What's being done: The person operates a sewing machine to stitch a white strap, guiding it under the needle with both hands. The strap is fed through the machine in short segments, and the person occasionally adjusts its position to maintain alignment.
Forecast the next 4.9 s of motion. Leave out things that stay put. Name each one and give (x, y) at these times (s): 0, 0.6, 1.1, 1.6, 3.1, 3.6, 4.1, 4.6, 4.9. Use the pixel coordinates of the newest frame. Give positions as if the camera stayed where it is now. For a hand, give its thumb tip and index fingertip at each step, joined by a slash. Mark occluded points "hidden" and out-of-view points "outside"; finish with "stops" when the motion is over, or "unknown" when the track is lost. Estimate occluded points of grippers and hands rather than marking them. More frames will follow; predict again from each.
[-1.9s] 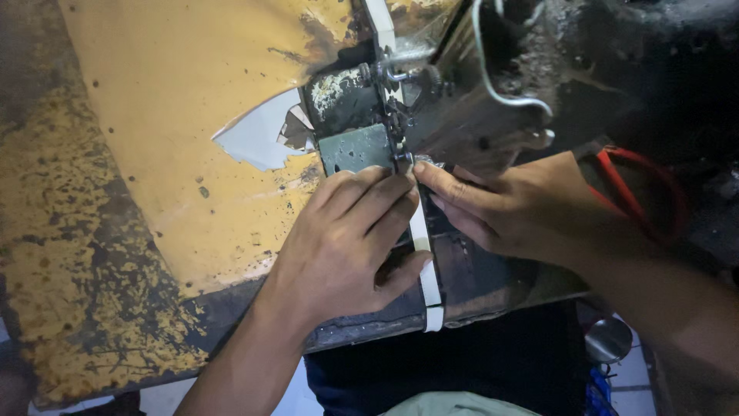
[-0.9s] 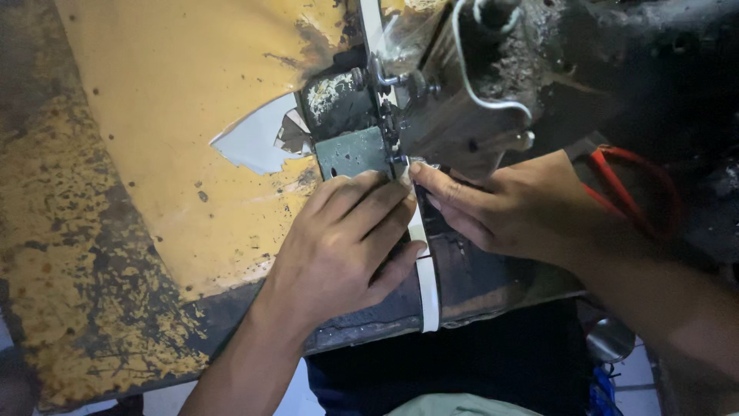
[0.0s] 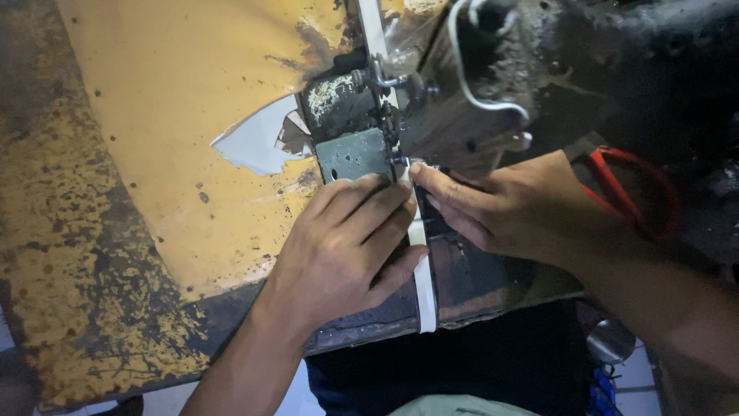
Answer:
left hand: (418, 250)/(406, 210) (412, 265)/(406, 218) (420, 269)/(409, 211) (424, 246)/(403, 185) (422, 260)/(401, 191) (423, 262)/(404, 190) (420, 258)/(400, 190) (411, 246)/(401, 191) (412, 244)/(404, 192)
right hand: (455, 211)/(419, 167) (447, 207)/(418, 166) (447, 207)/(419, 164) (447, 211)/(421, 166) (450, 207)/(423, 165) (441, 200)/(415, 165) stops

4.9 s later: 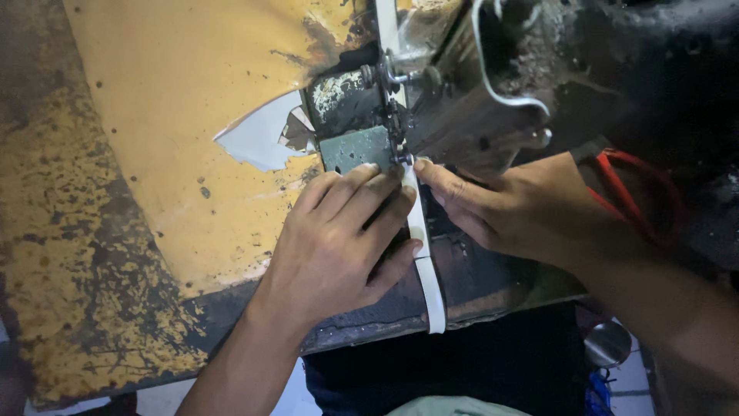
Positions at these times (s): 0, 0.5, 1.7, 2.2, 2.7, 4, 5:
left hand: (415, 243)/(408, 191) (414, 244)/(407, 197) (422, 257)/(409, 203) (420, 242)/(403, 182) (418, 241)/(401, 183) (421, 251)/(400, 185) (416, 245)/(400, 183)

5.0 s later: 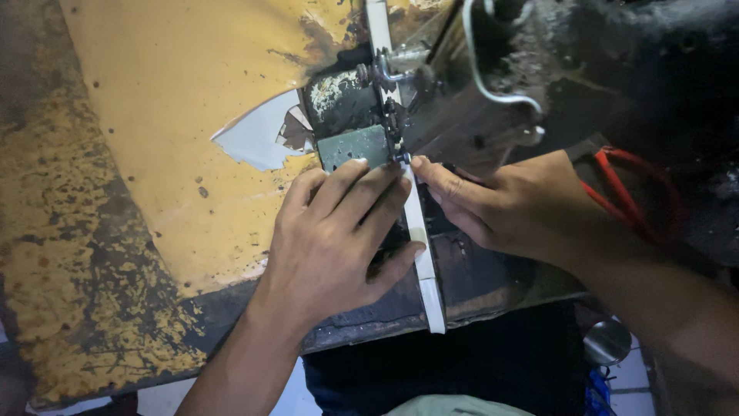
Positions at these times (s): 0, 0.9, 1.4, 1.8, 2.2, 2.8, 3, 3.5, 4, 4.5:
left hand: (415, 244)/(399, 183) (413, 235)/(403, 187) (412, 237)/(404, 189) (413, 238)/(402, 188) (423, 258)/(409, 204) (418, 244)/(404, 178) (413, 240)/(406, 186) (416, 245)/(397, 185) (418, 246)/(399, 185) (411, 238)/(401, 184)

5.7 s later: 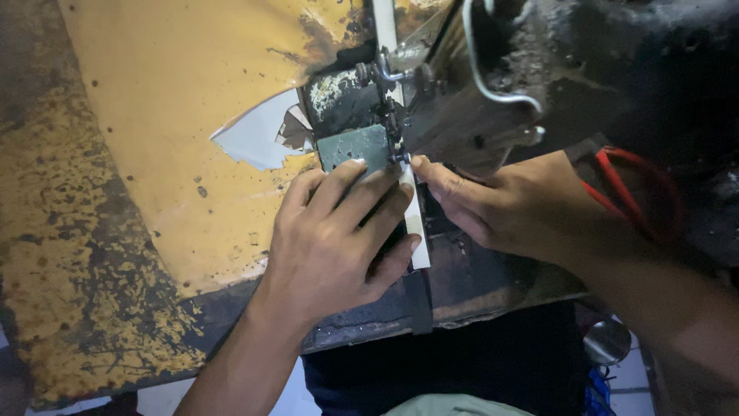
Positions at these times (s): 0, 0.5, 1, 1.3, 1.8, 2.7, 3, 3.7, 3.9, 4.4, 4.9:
long white strap with black backing: (415, 223) (413, 221) (413, 216) (411, 214) (406, 218) (418, 226) (433, 223) (413, 236) (420, 230) (419, 223) (417, 230)
left hand: (412, 239)/(404, 191) (414, 239)/(403, 191) (415, 243)/(404, 190) (415, 243)/(402, 190) (414, 238)/(398, 185) (376, 218)/(390, 185) (386, 227)/(407, 201) (382, 239)/(414, 208) (419, 257)/(415, 201) (421, 241)/(405, 196) (427, 251)/(404, 194)
right hand: (454, 210)/(417, 162) (450, 206)/(414, 159) (451, 206)/(417, 161) (447, 203)/(416, 157) (444, 202)/(417, 160) (424, 308)/(408, 271) (435, 285)/(439, 263) (419, 326)/(417, 289) (442, 351)/(434, 313) (453, 367)/(456, 343) (493, 321)/(490, 288)

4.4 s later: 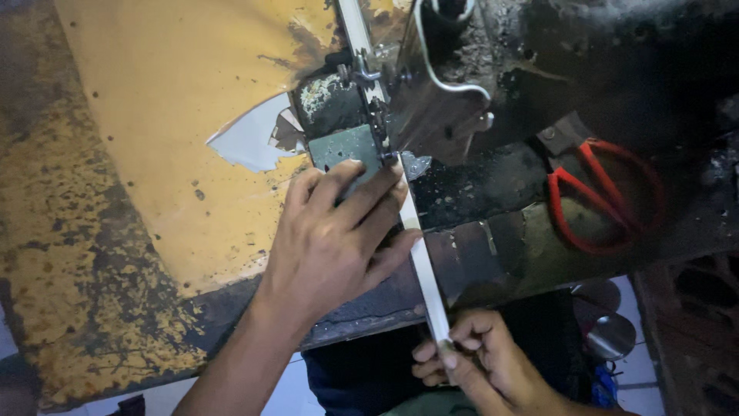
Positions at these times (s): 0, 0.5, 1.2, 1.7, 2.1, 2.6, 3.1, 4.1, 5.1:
left hand: (411, 236)/(394, 193) (417, 246)/(393, 192) (419, 256)/(391, 203) (413, 253)/(392, 198) (404, 243)/(392, 199) (405, 244)/(393, 196) (406, 245)/(392, 192) (403, 244)/(391, 193) (380, 256)/(395, 202)
right hand: (452, 363)/(454, 340) (486, 313)/(482, 281) (446, 197)/(419, 176) (437, 207)/(411, 181) (439, 204)/(413, 175) (440, 207)/(414, 176) (435, 202)/(414, 176) stops

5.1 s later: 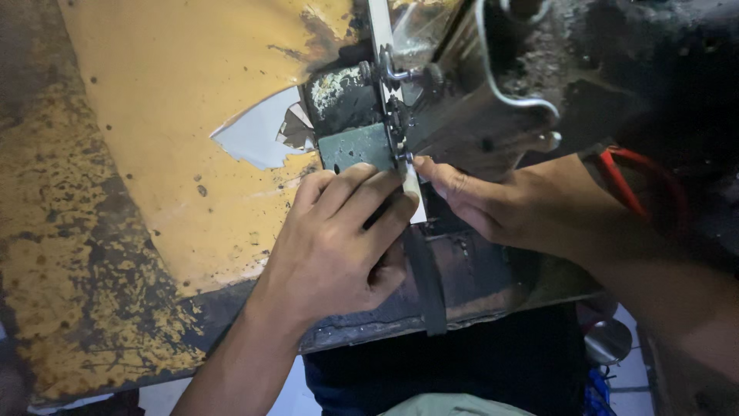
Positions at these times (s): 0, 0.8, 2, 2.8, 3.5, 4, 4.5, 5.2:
left hand: (388, 254)/(408, 198) (427, 247)/(423, 218) (423, 243)/(411, 191) (423, 245)/(424, 208) (426, 246)/(413, 201) (423, 244)/(410, 200) (417, 240)/(411, 198) (407, 238)/(412, 198)

